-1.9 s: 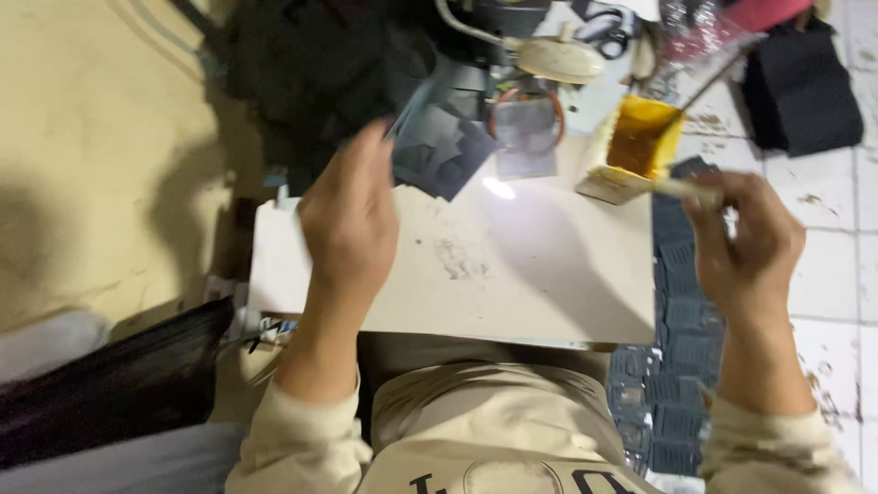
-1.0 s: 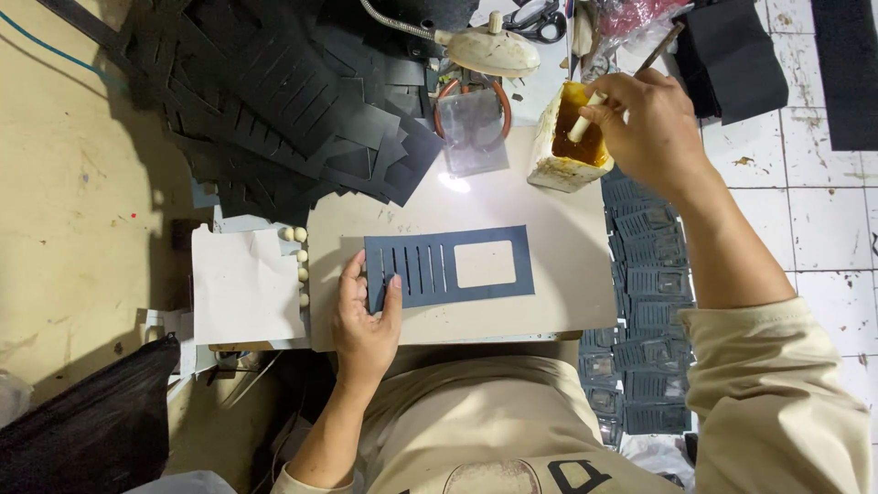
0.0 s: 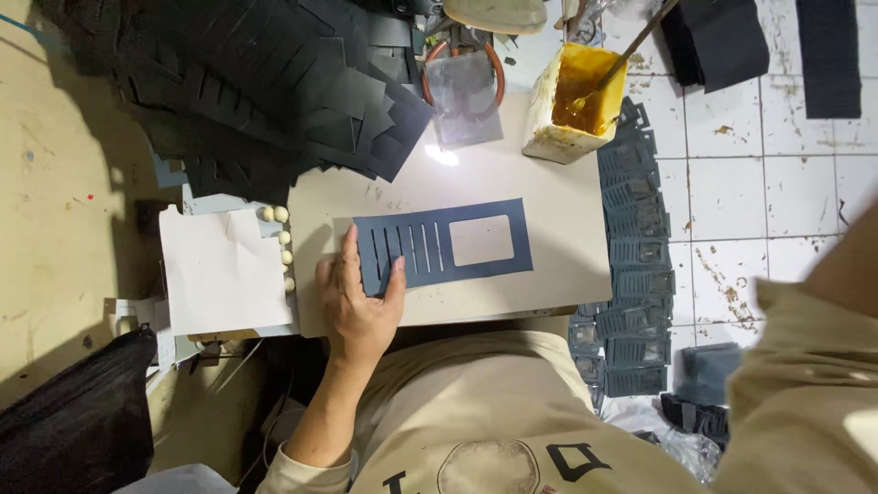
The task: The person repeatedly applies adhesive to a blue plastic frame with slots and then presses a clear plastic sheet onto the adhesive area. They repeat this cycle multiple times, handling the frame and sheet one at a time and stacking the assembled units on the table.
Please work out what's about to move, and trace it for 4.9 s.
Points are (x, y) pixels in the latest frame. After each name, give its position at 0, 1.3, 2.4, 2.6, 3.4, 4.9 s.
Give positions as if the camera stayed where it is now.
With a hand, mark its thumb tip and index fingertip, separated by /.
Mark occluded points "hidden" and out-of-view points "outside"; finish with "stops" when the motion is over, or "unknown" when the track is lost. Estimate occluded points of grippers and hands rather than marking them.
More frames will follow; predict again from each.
blue slotted frame with window: (443, 246) (446, 240) (435, 234) (435, 235) (440, 201) (439, 196)
white glue applicator stick: hidden (613, 122) (466, 201) (468, 219) (491, 219) (468, 280)
left hand: (403, 256)/(357, 223) (421, 258)/(358, 218) (425, 260)/(367, 220) (424, 261)/(368, 221) (418, 178)/(369, 119) (407, 183)/(352, 135)
right hand: (667, 48)/(667, 26) (583, 140)/(588, 106) (466, 193)/(468, 178) (466, 213)/(467, 200) (497, 219)/(500, 202) (473, 282)/(466, 271)

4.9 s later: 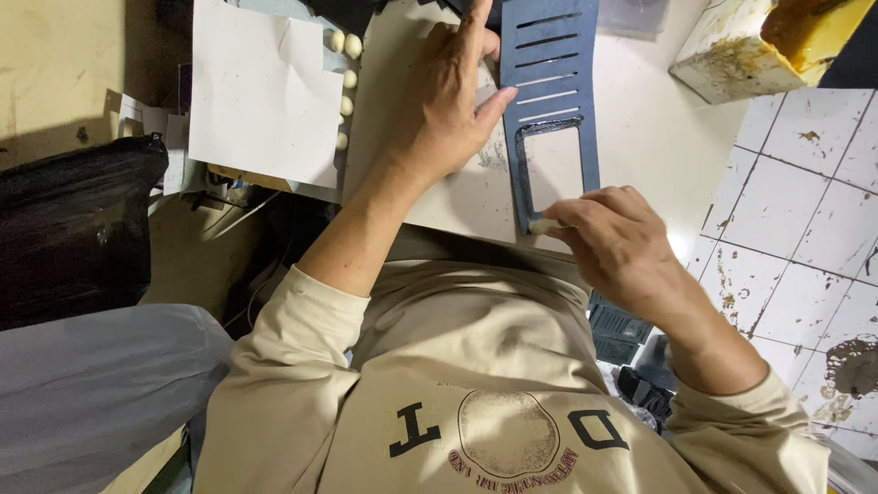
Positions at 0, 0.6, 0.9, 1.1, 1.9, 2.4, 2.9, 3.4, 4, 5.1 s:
blue slotted frame with window: (547, 115) (561, 155) (580, 165) (571, 170) (584, 173) (565, 178) (593, 158) (587, 157) (574, 165) (582, 171)
white glue applicator stick: (551, 225) (869, 10) (844, 29) (877, 37) (543, 128) (528, 121) (522, 186) (586, 177) (504, 148) (567, 191)
left hand: (507, 85)/outside (606, 102)/(639, 92) (593, 115)/(634, 74) (494, 131)/(518, 83) (486, 151)/(490, 120) (486, 151)/(492, 122) (487, 152)/(492, 125) (494, 109)/(504, 98) (493, 98)/(511, 69) (496, 94)/(518, 71)
right hand: (554, 229)/(555, 214) outside (865, 16)/outside outside (554, 126)/(561, 102) (538, 119)/(542, 104) (516, 183)/(518, 168) (593, 184)/(609, 163) (512, 158)/(499, 143) (581, 203)/(561, 182)

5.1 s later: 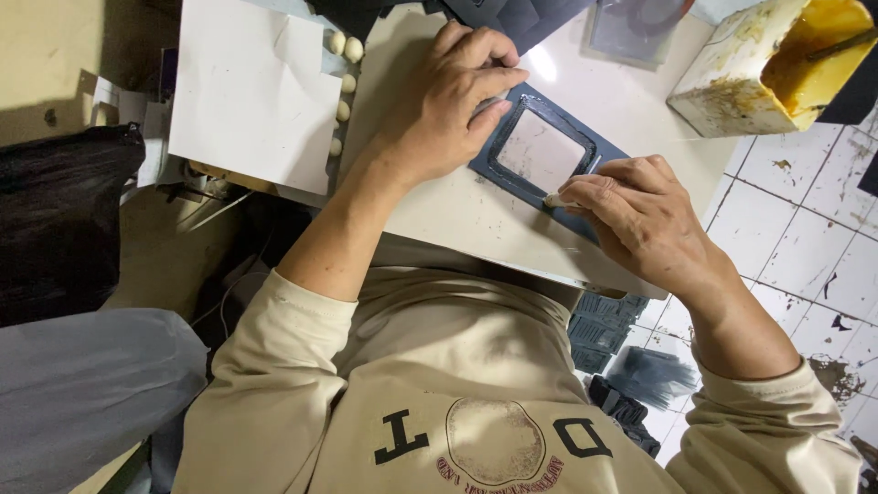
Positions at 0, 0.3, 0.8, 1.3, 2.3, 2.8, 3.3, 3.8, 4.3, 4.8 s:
blue slotted frame with window: (576, 181) (580, 177) (526, 156) (515, 160) stops
white glue applicator stick: (565, 200) (623, 214) (784, 186) (668, 125) (652, 137) (647, 136) (650, 137) (648, 140) (714, 153) (652, 152)
clear plastic sheet: hidden hidden hidden hidden hidden hidden (669, 43) (679, 33) (667, 18) (665, 15)
left hand: (500, 99)/(524, 78) (501, 100)/(528, 83) (453, 181)/(454, 165) (486, 279)/(473, 263) (634, 41)/outside (619, 43)/outside outside outside outside outside
right hand: (577, 213)/(560, 191) (639, 224)/(636, 207) (836, 205)/(869, 205) (674, 164)/(685, 139) (657, 189)/(670, 152) (653, 187)/(657, 151) (652, 187)/(656, 154) (652, 187)/(656, 157) (705, 196)/(728, 187) (659, 195)/(668, 173)

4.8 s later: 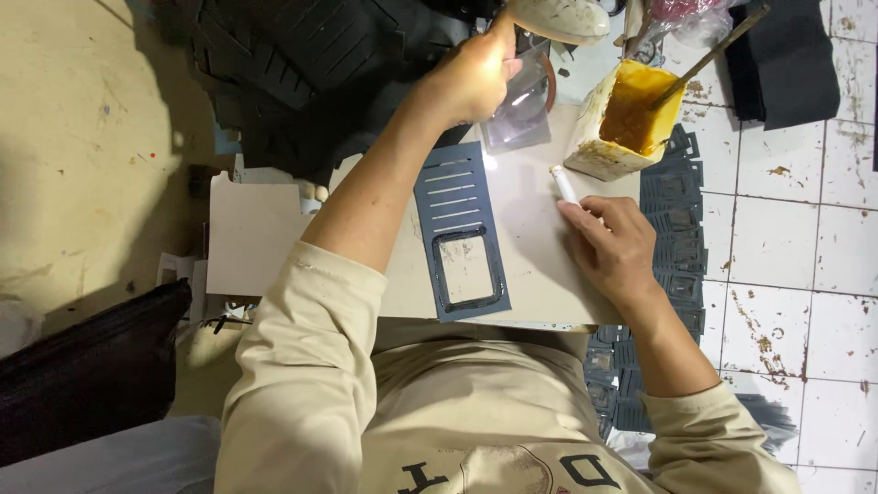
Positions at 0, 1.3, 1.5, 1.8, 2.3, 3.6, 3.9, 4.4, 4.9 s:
white glue applicator stick: (565, 188) (560, 162) stops
clear plastic sheet: (519, 96) (462, 265) (444, 272) (436, 254) (436, 249) (435, 250) (428, 250) (431, 254) (439, 258)
left hand: (513, 66)/(513, 41) (474, 279)/(473, 245) (428, 298)/(432, 299) (421, 273)/(421, 281) (421, 265)/(421, 274) (422, 264)/(419, 273) (421, 259)/(406, 263) (418, 257)/(414, 234) (420, 268)/(412, 226)
right hand: (572, 221)/(564, 203) (526, 282)/(531, 291) (487, 279)/(492, 285) (478, 249)/(475, 256) (469, 239)/(485, 253) (468, 237)/(478, 240) (460, 226)/(479, 204) (462, 213)/(494, 173) (474, 265)/(499, 211)

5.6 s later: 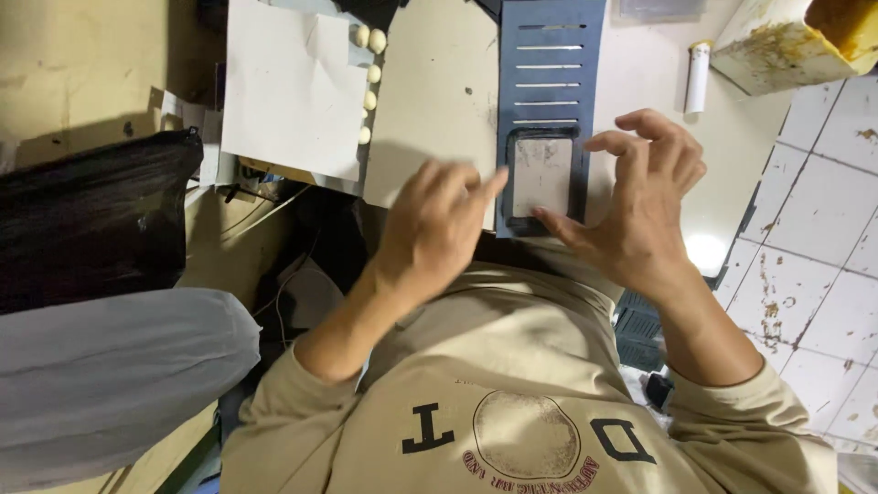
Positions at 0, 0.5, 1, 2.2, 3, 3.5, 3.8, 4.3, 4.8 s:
blue slotted frame with window: (546, 118) (546, 118) (546, 121) outside (720, 245) (746, 228) (820, 218) hidden hidden
white glue applicator stick: (697, 78) (697, 78) (697, 78) (697, 78) (697, 78) (697, 78) (697, 78) (697, 78) (763, 67)
clear plastic sheet: (542, 177) (542, 177) (548, 178) outside (767, 257) (784, 239) hidden hidden hidden
left hand: (487, 190)/(505, 170) (522, 232)/(525, 213) (543, 247)/(557, 226) (700, 223)/(718, 215) (605, 258)/(641, 194) (574, 271)/(614, 204) (579, 271)/(615, 204) (645, 242)/(670, 157) (600, 245)/(594, 153)
right hand: (527, 206)/(585, 141) (558, 206)/(610, 144) (578, 79)/(647, 17) outside (713, 270)/(720, 262) (764, 234)/(772, 232) (835, 231)/(831, 229) (783, 252)/(806, 218) (749, 107)/(805, 92)

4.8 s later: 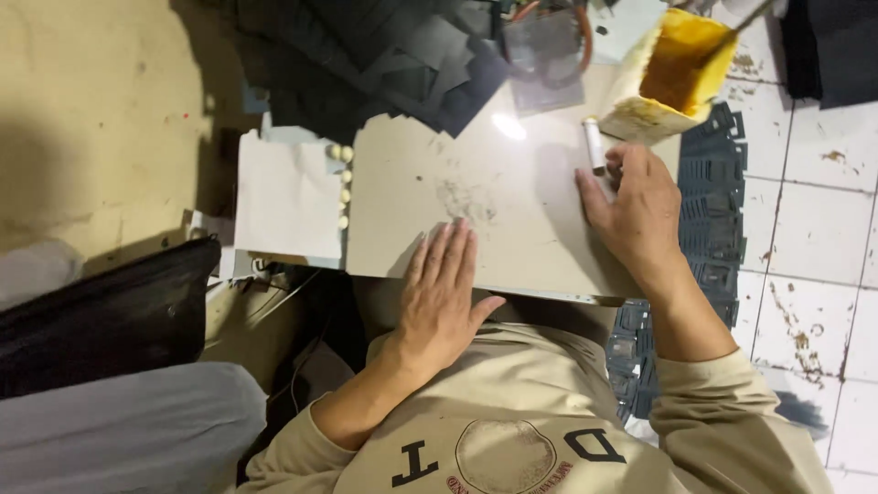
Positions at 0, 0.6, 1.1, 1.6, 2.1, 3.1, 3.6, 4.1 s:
white glue applicator stick: (594, 145) (591, 173) (566, 173) (572, 184) (729, 143) (674, 73) (677, 107) (702, 115)
blue slotted frame with window: hidden hidden (355, 11) outside (482, 227) stops
left hand: (505, 300)/(472, 233) (515, 304)/(474, 253) (410, 63)/outside (357, 10)/(355, 9) (414, 227)/(416, 217) (428, 238)/(393, 198) (438, 234)/(398, 188) (458, 237)/(411, 194)
right hand: (580, 177)/(611, 160) (586, 192)/(581, 183) (541, 230)/(561, 181) (569, 218)/(571, 194) (757, 142)/(768, 127) (681, 69)/(691, 47) (693, 102)/(684, 82) (768, 98)/(754, 103)

